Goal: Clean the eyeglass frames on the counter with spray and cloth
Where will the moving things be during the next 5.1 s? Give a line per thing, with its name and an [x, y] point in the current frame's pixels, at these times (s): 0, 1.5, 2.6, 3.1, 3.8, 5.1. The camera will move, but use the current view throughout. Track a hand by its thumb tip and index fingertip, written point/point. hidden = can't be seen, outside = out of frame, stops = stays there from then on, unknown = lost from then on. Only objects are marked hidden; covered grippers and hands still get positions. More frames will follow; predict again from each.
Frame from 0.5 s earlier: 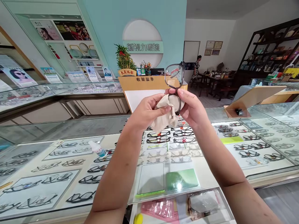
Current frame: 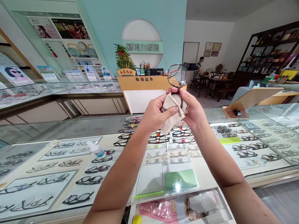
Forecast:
dark-framed eyeglasses: [178, 89] [178, 89] [174, 90] [177, 88] [172, 104] [172, 107]
beige cleaning cloth: [172, 111] [170, 113] [171, 111] [172, 110] [157, 105] [159, 109]
left hand: [183, 109]/[178, 101] [180, 105]/[179, 103] [179, 99]/[173, 101] [179, 103]/[175, 101] [152, 85]/[158, 95] [158, 92]/[159, 99]
right hand: [179, 87]/[171, 91] [179, 87]/[170, 91] [173, 93]/[164, 98] [178, 87]/[167, 90] [171, 105]/[168, 111] [171, 109]/[169, 117]

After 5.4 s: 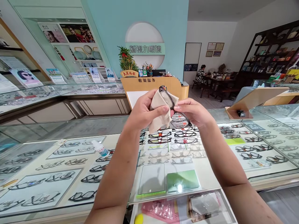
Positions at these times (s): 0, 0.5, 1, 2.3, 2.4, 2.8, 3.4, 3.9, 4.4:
dark-framed eyeglasses: [173, 108] [172, 110] [174, 107] [176, 101] [180, 98] [173, 101] [159, 108] [178, 103] [180, 106]
beige cleaning cloth: [161, 111] [164, 108] [163, 110] [152, 101] [151, 101] [153, 103] [140, 96] [153, 104] [153, 105]
left hand: [172, 110]/[167, 97] [163, 90]/[162, 103] [174, 104]/[168, 99] unknown
right hand: [172, 108]/[173, 115] [170, 111]/[170, 115] [172, 108]/[171, 113] [176, 98]/[174, 107] [181, 95]/[177, 104] [173, 98]/[169, 108] [156, 121]/[160, 125] [180, 98]/[178, 111] [180, 99]/[180, 115]

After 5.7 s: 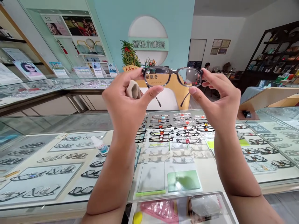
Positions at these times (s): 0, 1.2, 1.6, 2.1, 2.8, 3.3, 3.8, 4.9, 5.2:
beige cleaning cloth: [134, 90] [140, 93] [141, 93] [142, 93] [143, 94] [144, 94] [144, 94] [148, 97] [149, 98]
left hand: [164, 85]/[146, 72] [165, 91]/[154, 78] [167, 89]/[154, 77] [168, 88]/[152, 73] [171, 93]/[153, 71] [170, 92]/[152, 72] [168, 90]/[151, 71] [169, 92]/[139, 65] [174, 94]/[141, 66]
right hand: [190, 90]/[196, 70] [194, 90]/[201, 68] [194, 90]/[197, 74] [188, 94]/[189, 80] [187, 94]/[184, 83] [187, 94]/[185, 83] [188, 92]/[189, 77] [194, 84]/[197, 62] [203, 77]/[199, 65]

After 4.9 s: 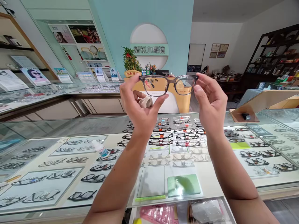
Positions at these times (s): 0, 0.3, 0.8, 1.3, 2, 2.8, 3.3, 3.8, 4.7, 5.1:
dark-framed eyeglasses: [170, 83] [173, 86] [176, 87] [179, 87] [178, 87] [173, 85] [169, 96] [163, 109] [215, 144] [215, 146]
beige cleaning cloth: [146, 102] [147, 104] [150, 104] [153, 104] [153, 99] [157, 116] [163, 121] [170, 127] [165, 121] [166, 120]
left hand: [167, 97]/[138, 73] [170, 99]/[139, 74] [173, 100]/[144, 76] [174, 98]/[151, 78] [171, 100]/[156, 79] [159, 83]/[166, 91] [166, 92]/[177, 100] [180, 94]/[183, 107] [172, 91]/[178, 105] [171, 90]/[177, 107]
right hand: [189, 89]/[192, 69] [197, 84]/[194, 72] [199, 85]/[199, 71] [201, 83]/[196, 74] [209, 83]/[206, 84] [185, 98]/[179, 86] [173, 109]/[168, 104] [183, 114]/[185, 114] [216, 146]/[214, 145] [219, 148]/[215, 147]

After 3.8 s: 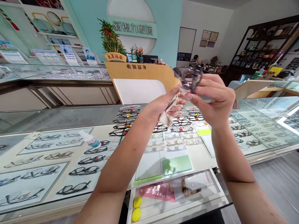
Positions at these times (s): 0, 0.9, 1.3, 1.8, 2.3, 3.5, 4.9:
dark-framed eyeglasses: [188, 78] [206, 128] stops
beige cleaning cloth: [169, 112] [163, 107] [164, 106] [163, 106] [163, 107] [163, 105] [162, 104]
left hand: [180, 78]/[182, 93] [171, 74]/[175, 91] [170, 74]/[175, 93] [170, 74]/[175, 93] [174, 83]/[175, 94] [174, 80]/[175, 92] [173, 79]/[174, 92]
right hand: [186, 96]/[187, 97] [206, 130]/[204, 130] [208, 132]/[205, 131] [207, 129]/[204, 130] [198, 116]/[196, 116] [198, 109]/[197, 110] unknown

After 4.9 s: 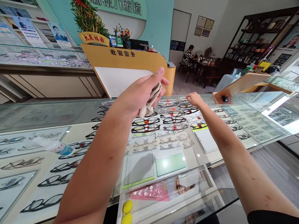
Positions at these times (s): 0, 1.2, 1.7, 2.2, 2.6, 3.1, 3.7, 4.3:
beige cleaning cloth: [151, 101] [154, 105] [143, 99] [113, 66] [116, 64] [125, 68] [130, 94] [126, 96]
clear-framed eyeglasses: hidden [200, 116] [204, 79] [149, 58] [152, 62] [158, 68] [189, 41] [149, 79]
left hand: [166, 67]/[167, 85] [176, 69]/[172, 89] [165, 59]/[158, 81] [152, 64]/[143, 65] [158, 64]/[142, 67] [164, 69]/[149, 71] [145, 66]/[137, 71] [146, 53]/[144, 73]

